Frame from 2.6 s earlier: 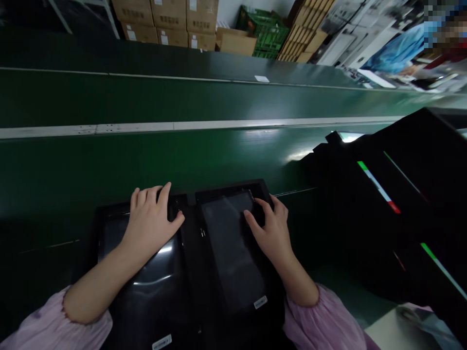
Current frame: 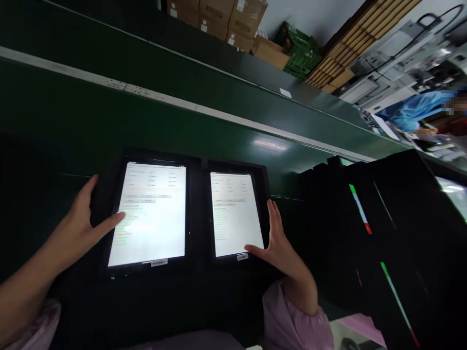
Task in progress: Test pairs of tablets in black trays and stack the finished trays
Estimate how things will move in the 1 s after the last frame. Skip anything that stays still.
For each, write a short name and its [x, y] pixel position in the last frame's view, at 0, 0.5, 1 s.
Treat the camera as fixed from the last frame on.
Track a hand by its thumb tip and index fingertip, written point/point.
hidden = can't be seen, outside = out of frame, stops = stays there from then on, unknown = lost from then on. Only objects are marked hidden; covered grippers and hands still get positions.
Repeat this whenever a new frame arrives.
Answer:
right hand: [243, 241]/[269, 200] [250, 225]/[273, 203] [247, 245]/[233, 248]

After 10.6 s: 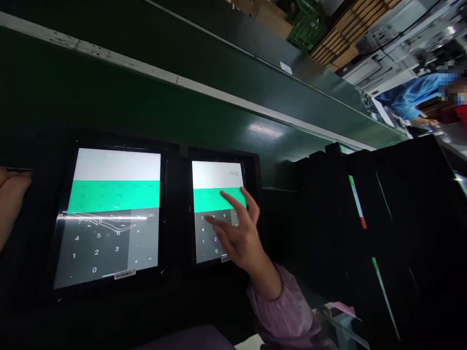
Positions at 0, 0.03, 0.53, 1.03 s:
right hand: [223, 221]/[211, 217] [230, 217]/[218, 214] [242, 207]/[232, 200] [249, 209]/[236, 201]

